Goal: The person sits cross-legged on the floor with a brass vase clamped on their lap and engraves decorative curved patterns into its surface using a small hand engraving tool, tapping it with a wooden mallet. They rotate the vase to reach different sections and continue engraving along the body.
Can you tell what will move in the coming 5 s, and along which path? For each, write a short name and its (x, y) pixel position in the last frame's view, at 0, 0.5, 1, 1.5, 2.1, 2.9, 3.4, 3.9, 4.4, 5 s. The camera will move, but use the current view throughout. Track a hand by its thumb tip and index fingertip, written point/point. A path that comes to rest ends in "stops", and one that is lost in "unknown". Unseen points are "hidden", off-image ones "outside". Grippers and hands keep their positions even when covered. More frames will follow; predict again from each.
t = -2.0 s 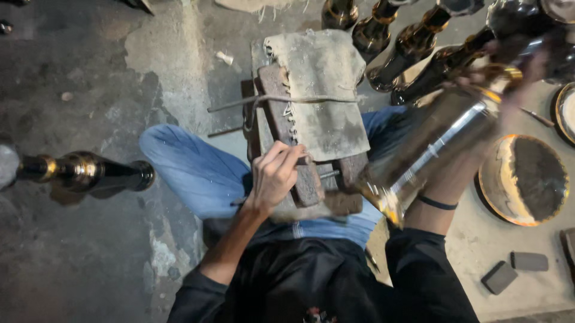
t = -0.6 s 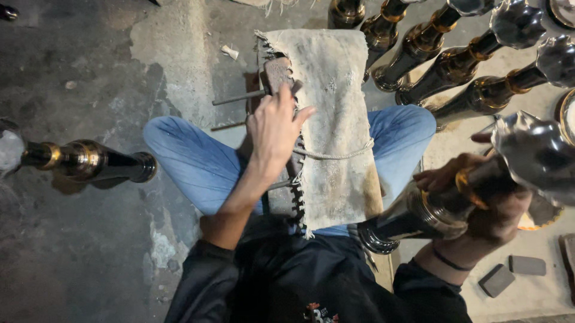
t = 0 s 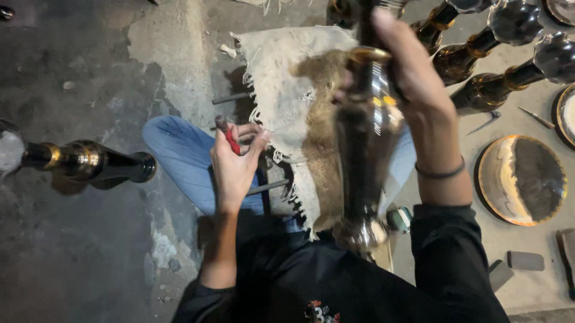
black and gold brass vase: (368, 117) (319, 95) (319, 95) (319, 95) (319, 95) (316, 90) (307, 90) (308, 91) (306, 88) (306, 86)
frayed beige cloth: (301, 130) (302, 132) (302, 132) (315, 122) (314, 112) stops
wooden work stand with metal rods: (280, 166) (280, 166) (285, 149) (293, 141) (254, 100) stops
red-handled engraving tool: (229, 136) (268, 209) (291, 201) (249, 194) (293, 174) (371, 138) (285, 113) (281, 113) (288, 110) (290, 108)
left hand: (267, 134)/(251, 126) (294, 204)/(276, 190) (299, 203)/(290, 191) (267, 188)/(249, 175) (321, 254)/(315, 205) (298, 169)/(287, 145) (273, 164)/(237, 126) (266, 170)/(238, 143) (269, 167)/(239, 144) (274, 167)/(238, 140)
right hand: (385, 21)/(357, 42) (339, 33)/(345, 22) (363, 152)/(361, 136) (343, 173)/(337, 159) (318, 220)/(315, 202) (336, 144)/(359, 133) (270, 126)/(281, 99) (271, 127)/(266, 107) (273, 128)/(270, 117) (276, 127)/(273, 117)

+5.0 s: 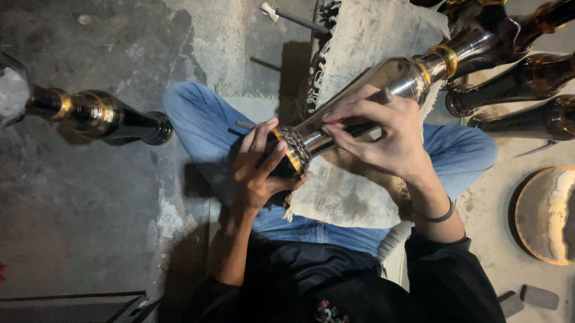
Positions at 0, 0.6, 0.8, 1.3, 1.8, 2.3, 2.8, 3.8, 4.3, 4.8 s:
red-handled engraving tool: (358, 111) (361, 109) (361, 108) (360, 111) (362, 113) (366, 121) (367, 124) stops
left hand: (312, 175)/(284, 141) (316, 175)/(278, 130) (316, 175)/(276, 129) (316, 175)/(275, 127) (316, 178)/(271, 123) (316, 179)/(270, 122) (320, 176)/(271, 119) (315, 175)/(285, 132) (317, 179)/(281, 128) (319, 185)/(284, 132)
right hand: (332, 131)/(333, 119) (333, 133)/(335, 126) (335, 135)/(337, 127) (336, 134)/(335, 127) (339, 140)/(339, 132) (340, 138)/(341, 131) (343, 143)/(347, 140) (346, 147)/(350, 145) (346, 148)/(347, 144) (345, 143)/(346, 139)

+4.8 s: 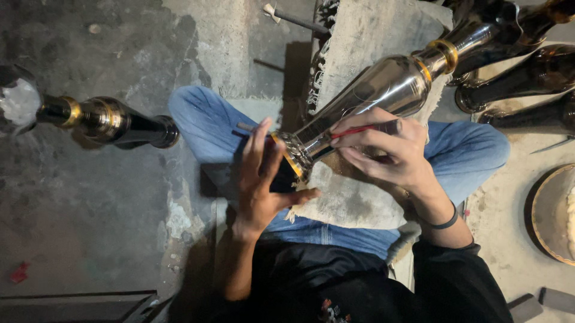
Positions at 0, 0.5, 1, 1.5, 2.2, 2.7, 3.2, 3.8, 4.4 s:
left hand: (317, 189)/(278, 137) (319, 180)/(281, 135) (317, 180)/(276, 127) (312, 175)/(285, 139) (319, 181)/(281, 131) (314, 184)/(273, 130) (313, 175)/(280, 139) (315, 178)/(273, 130) (310, 177)/(281, 139)
right hand: (341, 147)/(342, 143) (343, 150)/(342, 147) (344, 153)/(349, 152) (345, 155)/(345, 151) (344, 151)/(343, 147) (343, 151)/(347, 150) (344, 156)/(344, 152) stops

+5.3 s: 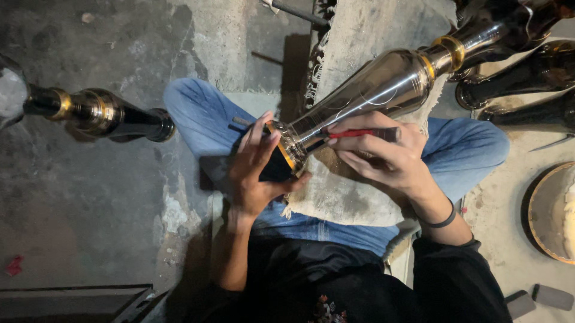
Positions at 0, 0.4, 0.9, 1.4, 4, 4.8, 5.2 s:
black and gold brass vase: (392, 84) (392, 84) (391, 85) (392, 85) (52, 187) stops
black and gold brass vase: (94, 112) (94, 112) (94, 112) (94, 112) (94, 112) (100, 117) (116, 172)
red-handled engraving tool: (361, 133) (362, 136) (361, 136) (364, 148) (457, 116) stops
left hand: (311, 174)/(275, 127) (311, 175)/(271, 122) (311, 173)/(268, 118) (311, 173)/(265, 112) (22, 206)/outside (73, 75)/(32, 89) (166, 143)/(108, 118)
right hand: (337, 147)/(337, 144) (340, 150)/(339, 146) (339, 151)/(339, 148) (350, 163)/(352, 159) (470, 103)/(454, 109) (466, 101)/(453, 105) (471, 101)/(457, 107)

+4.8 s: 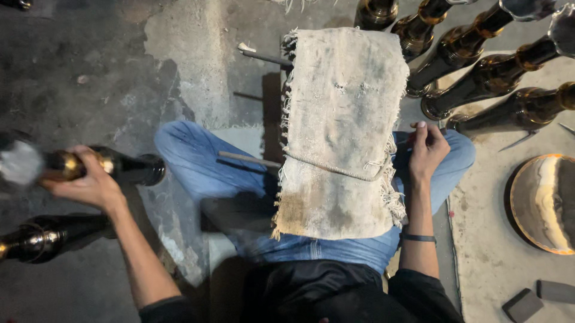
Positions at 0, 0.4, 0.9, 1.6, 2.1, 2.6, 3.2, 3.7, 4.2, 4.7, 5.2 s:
black and gold brass vase: (94, 166) (110, 211) (355, 156) (398, 158) (401, 141) (394, 132) (371, 140) (367, 139) (368, 135) stops
red-handled engraving tool: (416, 127) (418, 126) hidden hidden hidden (454, 194) (346, 146) (336, 147) stops
left hand: (70, 133)/(32, 149) (155, 183)/(102, 166) (431, 142)/(436, 131) (438, 179)/(475, 160) (391, 176)/(427, 129) (323, 160)/(324, 112) (304, 172)/(286, 118) (286, 175)/(281, 123) (290, 167)/(275, 116) (290, 164)/(272, 113) (289, 161)/(268, 108)
right hand: (422, 115)/(413, 119) (426, 114)/(417, 120) (436, 118)/(433, 115) (439, 118)/(439, 117) (440, 117)/(441, 118) (460, 177)/(450, 174) (323, 147)/(324, 137) (317, 148)/(327, 136) (317, 141)/(324, 137) (316, 142)/(323, 138) (317, 148)/(321, 141)

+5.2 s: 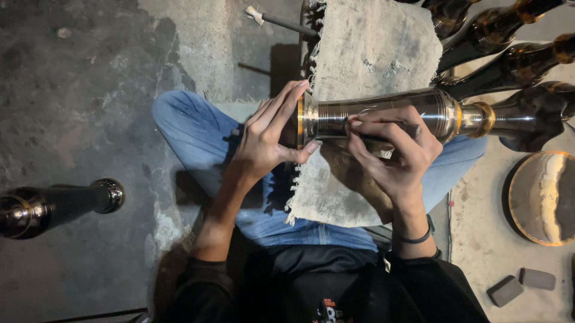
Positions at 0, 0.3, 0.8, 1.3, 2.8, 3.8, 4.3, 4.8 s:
black and gold brass vase: (419, 117) (419, 117) (419, 114) (422, 112) (418, 110) (416, 108) (417, 113) (417, 103)
left hand: (314, 144)/(300, 82) (314, 145)/(301, 82) (317, 140)/(300, 79) (313, 150)/(306, 95) (312, 156)/(297, 94) (312, 148)/(295, 81) (310, 150)/(305, 98) (315, 150)/(300, 84)

